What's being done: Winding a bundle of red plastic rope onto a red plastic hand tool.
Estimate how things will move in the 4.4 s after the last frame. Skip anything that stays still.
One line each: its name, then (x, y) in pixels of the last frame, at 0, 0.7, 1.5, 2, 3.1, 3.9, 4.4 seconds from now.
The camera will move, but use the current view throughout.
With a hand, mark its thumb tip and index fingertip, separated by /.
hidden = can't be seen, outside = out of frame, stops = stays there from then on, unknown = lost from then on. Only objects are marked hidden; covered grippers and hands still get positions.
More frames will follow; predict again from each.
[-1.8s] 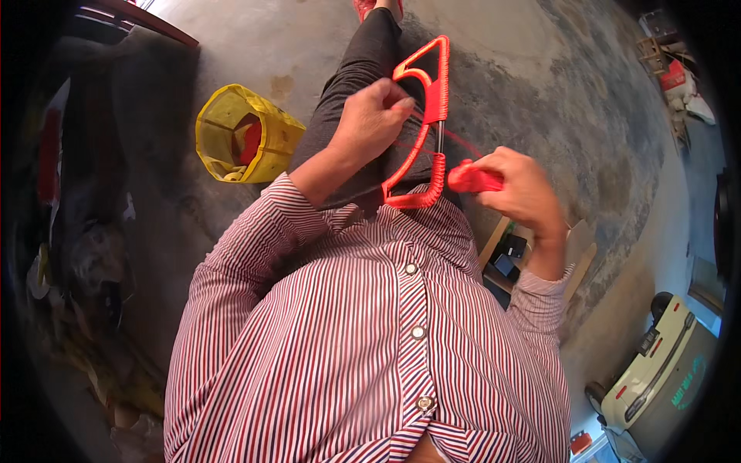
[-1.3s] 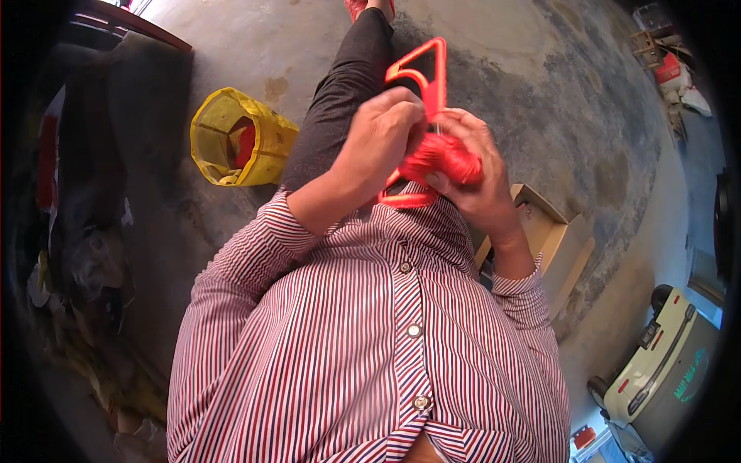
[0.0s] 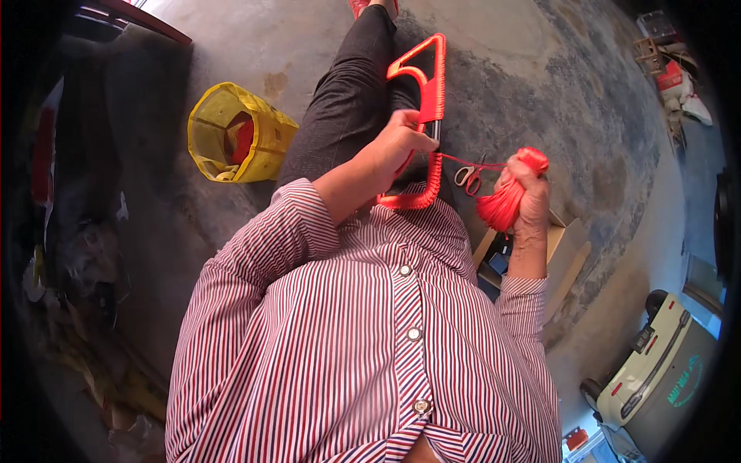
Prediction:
bundle of red plastic rope: (512, 191) (398, 131) (433, 160) (563, 161) (565, 209) (613, 190) (432, 174)
left hand: (429, 138)/(423, 116) (376, 138)/(399, 120) (410, 168)/(420, 144) (433, 148)/(438, 133) (439, 160)/(449, 111) (422, 113)/(415, 116) (418, 139)/(403, 149)
right hand: (515, 164)/(511, 156) (484, 151)/(467, 140) (443, 174)/(443, 151) (602, 190)/(589, 145) (584, 197)/(566, 156) (623, 193)/(624, 179) (429, 174)/(427, 155)

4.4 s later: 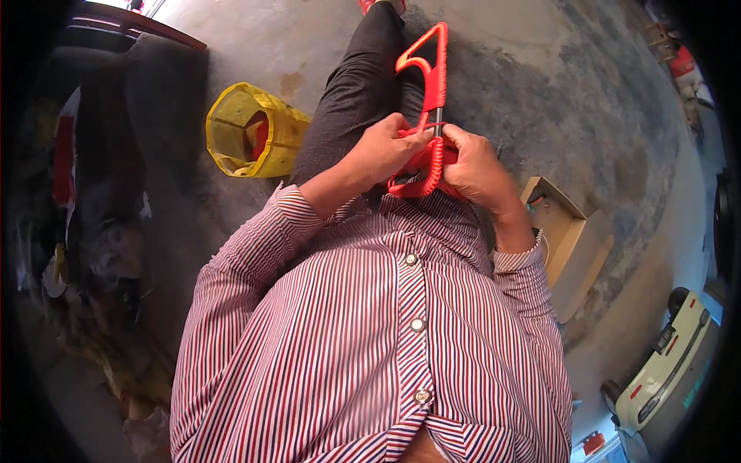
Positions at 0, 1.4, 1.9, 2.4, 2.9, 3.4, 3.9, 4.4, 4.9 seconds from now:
bundle of red plastic rope: (440, 162) (670, 277) (429, 117) (436, 157) (616, 188) (499, 179) (509, 198) (470, 170) (416, 127)
left hand: (424, 127)/(411, 139) (432, 121)/(431, 113) (431, 109)/(443, 84) (417, 163)/(420, 137) (434, 137)/(446, 125) (440, 141)/(444, 129) (437, 139)/(445, 125) (399, 98)/(398, 106) (410, 89)/(408, 88)
right hand: (436, 162)/(434, 144) (676, 279)/(680, 261) (477, 181)/(466, 156) (441, 163)/(438, 150) (654, 199)/(627, 154) (509, 158)/(510, 147) (515, 168)/(510, 151) (473, 181)/(469, 154) (448, 149)/(460, 114)

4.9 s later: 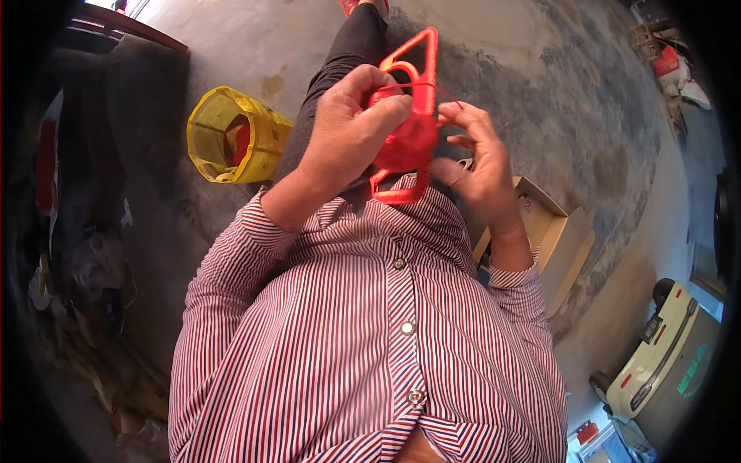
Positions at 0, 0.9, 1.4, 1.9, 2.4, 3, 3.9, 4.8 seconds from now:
bundle of red plastic rope: (405, 133) (464, 154) (522, 169) (473, 147) (399, 169) (475, 140) (522, 169) (409, 170)
left hand: (400, 95)/(398, 94) (422, 135)/(425, 120) (425, 140)/(425, 132) (478, 144)/(493, 110) (383, 167)/(389, 151) (404, 127)/(409, 111) (423, 142)/(430, 131) (412, 139)/(398, 154)
right hand: (436, 155)/(448, 120) (482, 152)/(462, 137) (532, 173)/(511, 163) (500, 166)/(449, 156) (423, 169)/(422, 157) (504, 148)/(502, 128) (513, 147)/(502, 136) (416, 177)/(419, 156)

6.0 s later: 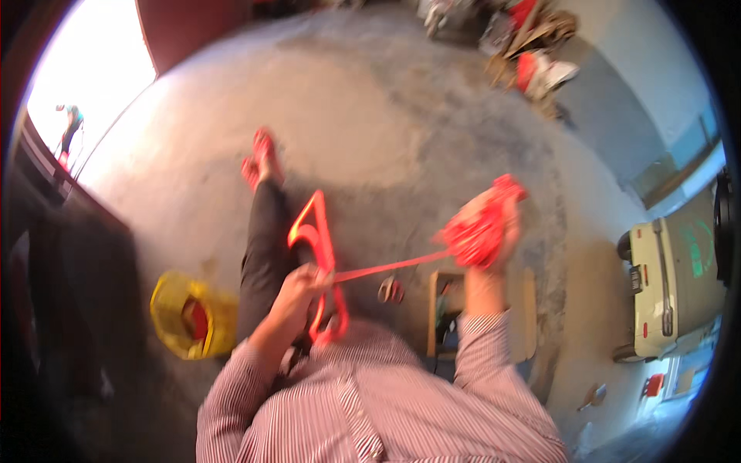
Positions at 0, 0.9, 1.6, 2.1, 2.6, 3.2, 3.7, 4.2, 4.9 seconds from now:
red rope-wrapped frame tool: (323, 267) (333, 263) (333, 264) (336, 262) (337, 261) (342, 261) (333, 260) (332, 267) (334, 268)
bundle of red plastic rope: (484, 227) (411, 286) (218, 230) (347, 298) (504, 229) (388, 278) (449, 291) (354, 309) (401, 222)
left hand: (331, 277)/(324, 281) (336, 275)/(336, 275) (219, 227)/(225, 214) (330, 313)/(330, 294) (342, 280)/(345, 271) (344, 280)/(346, 271) (353, 280)/(345, 253) (329, 289)/(330, 293) (321, 265)/(324, 271)
right hand: (509, 199)/(492, 201) (409, 266)/(402, 261) (406, 274)/(379, 268) (356, 306)/(348, 293) (514, 219)/(493, 191) (386, 261)/(375, 265) (483, 280)/(434, 267) (350, 303)/(343, 288) (438, 213)/(422, 191)

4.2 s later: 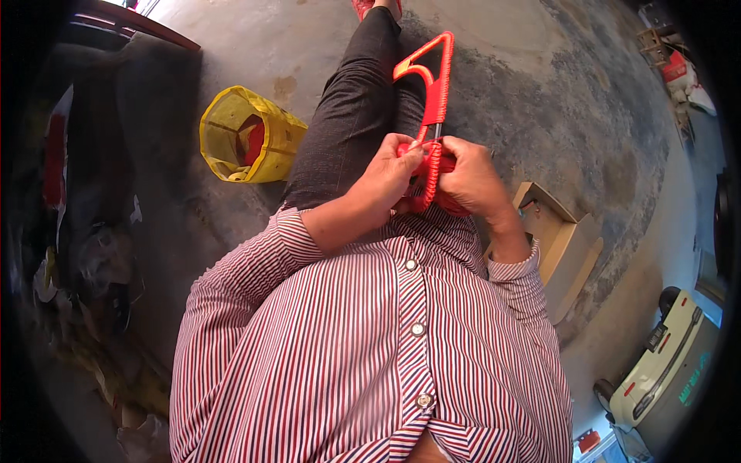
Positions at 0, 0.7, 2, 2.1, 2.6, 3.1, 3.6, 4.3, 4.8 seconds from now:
bundle of red plastic rope: (438, 179) (537, 106) (483, 164) (472, 168) (382, 152) (452, 159) (639, 232) (499, 204) (530, 204)
left hand: (419, 146)/(416, 151) (420, 113)/(421, 122) (464, 180)/(469, 135) (468, 197)/(481, 163) (351, 146)/(367, 125) (416, 139)/(415, 116) (435, 139)/(440, 130) (435, 143)/(439, 136) (455, 117)/(450, 103)
right hand: (437, 171)/(433, 150) (585, 121)/(572, 86) (505, 162)/(496, 115) (494, 172)/(454, 120) (479, 153)/(470, 145) (484, 165)/(482, 140) (661, 235)/(656, 205) (506, 186)/(495, 175) (534, 222)/(514, 175)

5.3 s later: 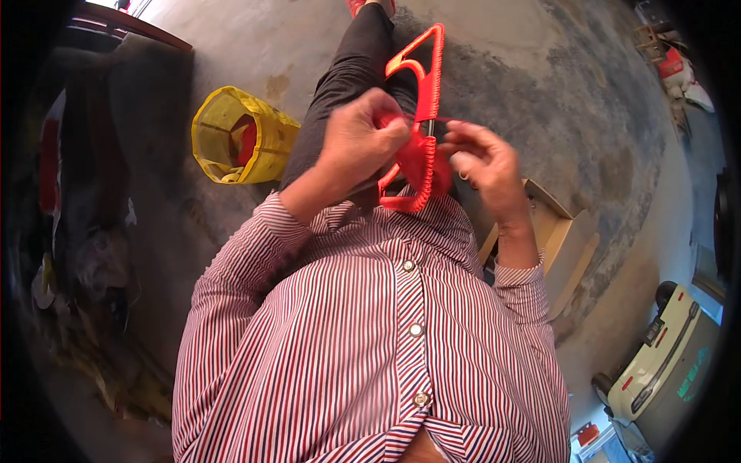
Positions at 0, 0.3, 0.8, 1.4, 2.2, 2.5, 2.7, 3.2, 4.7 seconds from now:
bundle of red plastic rope: (417, 153) (456, 141) (655, 189) (540, 151) (503, 186) (530, 170) (475, 176) (378, 136) (407, 139)
left hand: (405, 123)/(401, 122) (436, 94)/(442, 91) (419, 134)/(419, 103) (433, 136)/(439, 130) (433, 142)/(431, 137) (438, 138)/(434, 128) (491, 185)/(499, 137) (402, 126)/(401, 122) (419, 121)/(423, 123)
right hand: (454, 162)/(451, 129) (434, 171)/(454, 112) (657, 203)/(649, 156) (550, 155)/(531, 130) (509, 191)/(494, 163) (532, 170)/(521, 155) (511, 176)/(480, 146) (471, 155)/(462, 152) (465, 156)/(456, 165)

